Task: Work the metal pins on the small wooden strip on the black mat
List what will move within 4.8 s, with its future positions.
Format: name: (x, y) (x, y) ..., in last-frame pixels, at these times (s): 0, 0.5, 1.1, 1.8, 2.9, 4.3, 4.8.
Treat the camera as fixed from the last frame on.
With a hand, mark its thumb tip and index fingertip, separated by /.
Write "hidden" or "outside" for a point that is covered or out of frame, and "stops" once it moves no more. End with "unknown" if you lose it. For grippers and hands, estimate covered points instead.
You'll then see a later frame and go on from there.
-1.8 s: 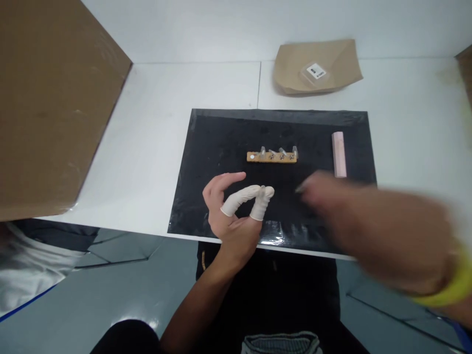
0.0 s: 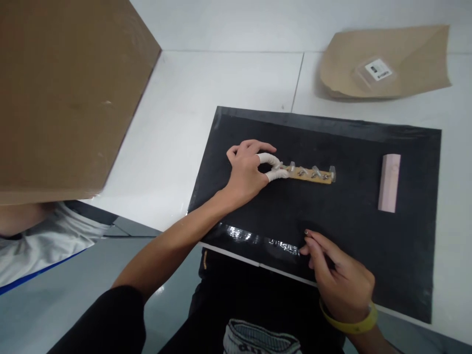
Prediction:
small metal tool: (308, 234) (309, 234) (309, 236) (301, 234) (337, 246) outside (452, 319)
left hand: (283, 171)/(277, 168) (272, 174)/(281, 169) (273, 176)/(280, 162) (275, 167)/(273, 161) (365, 268)/(363, 235) (455, 283)/(463, 271) (437, 267)/(449, 262)
right hand: (311, 240)/(306, 232) (313, 240)/(306, 231) (313, 243)/(305, 234) (307, 242)/(296, 231) (335, 249)/(336, 247) (433, 303)/outside (414, 296)/(460, 326)

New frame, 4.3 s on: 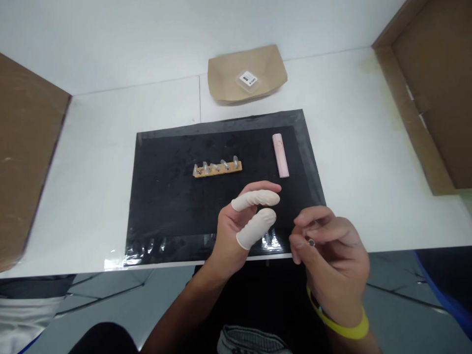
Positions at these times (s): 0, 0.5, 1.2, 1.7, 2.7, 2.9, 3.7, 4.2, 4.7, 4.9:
small metal tool: (310, 242) (298, 239) (293, 240) (291, 241) (281, 238) (276, 235) (255, 229) stops
left hand: (275, 213)/(277, 204) (263, 207)/(274, 201) (259, 212)/(278, 207) (212, 196)/(264, 244) (246, 222)/(263, 212) (257, 247)/(234, 169) (216, 179)/(207, 163) (219, 169)/(214, 169) stops
right hand: (292, 234)/(310, 245) (282, 234)/(299, 242) (280, 236)/(294, 244) (279, 238)/(293, 245) (270, 234)/(280, 242) (268, 232)/(276, 238) (250, 231)/(252, 232) (249, 229)/(250, 231) (248, 232)/(250, 235) (249, 233)/(249, 235)

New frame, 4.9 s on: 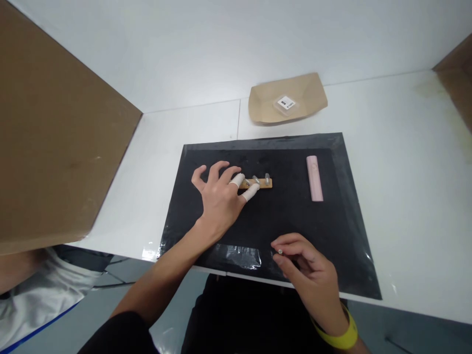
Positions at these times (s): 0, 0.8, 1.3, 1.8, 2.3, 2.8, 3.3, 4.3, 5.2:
left hand: (251, 181)/(247, 184) (247, 187)/(248, 178) (256, 190)/(253, 172) (255, 182)/(256, 181) (253, 179)/(252, 185) (260, 188)/(260, 179) (271, 182)/(265, 182) (275, 181)/(262, 182) (270, 183)/(267, 183)

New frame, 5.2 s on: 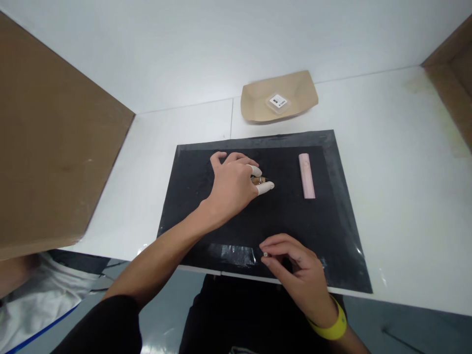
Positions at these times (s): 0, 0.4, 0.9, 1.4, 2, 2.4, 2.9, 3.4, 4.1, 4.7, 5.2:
clear plastic nail tip: (260, 178) hidden hidden hidden hidden hidden hidden (253, 172) (255, 174) (253, 167) (244, 159)
left hand: (262, 182)/(260, 182) (262, 186)/(260, 187) (264, 193)/(255, 171) (250, 171)/(254, 167) (258, 168)/(257, 159) (253, 167)/(264, 168) (235, 168)/(263, 176) (248, 166)/(256, 165) (245, 168)/(248, 175) (242, 161)/(245, 166) (236, 151)/(239, 153)

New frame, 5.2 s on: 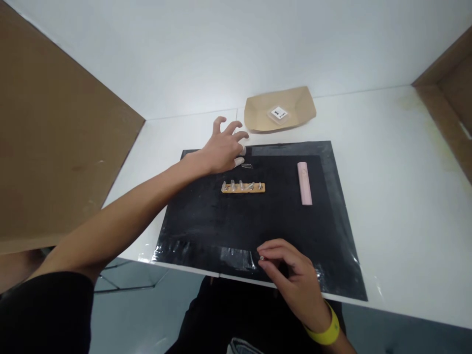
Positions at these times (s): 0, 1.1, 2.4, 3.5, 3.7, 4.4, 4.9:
clear plastic nail tip: (246, 165) (246, 171) (256, 173) (224, 216) (223, 216) (221, 216) (220, 219)
left hand: (239, 157)/(241, 159) (238, 169)/(239, 172) (252, 178)/(254, 180) (219, 214)/(219, 219) (218, 213)/(219, 217) (214, 218)/(218, 206) (214, 216)/(217, 216)

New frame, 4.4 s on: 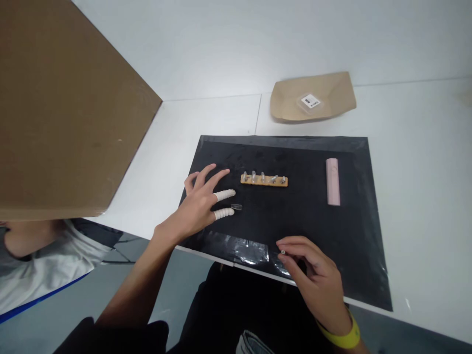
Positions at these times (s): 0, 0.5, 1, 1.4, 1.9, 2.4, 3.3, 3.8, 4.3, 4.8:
clear plastic nail tip: (237, 206) (236, 209) (229, 195) (231, 196) (235, 198) (235, 199) (256, 181) (286, 176) (289, 174) (290, 175)
left hand: (230, 207)/(234, 196) (230, 205)/(232, 206) (219, 203)/(218, 213) (208, 192)/(212, 202) (231, 202)/(233, 197) (237, 201)/(232, 196) (249, 187)/(254, 189) (280, 178)/(279, 184) (285, 173)/(286, 174) (287, 176)/(287, 176)

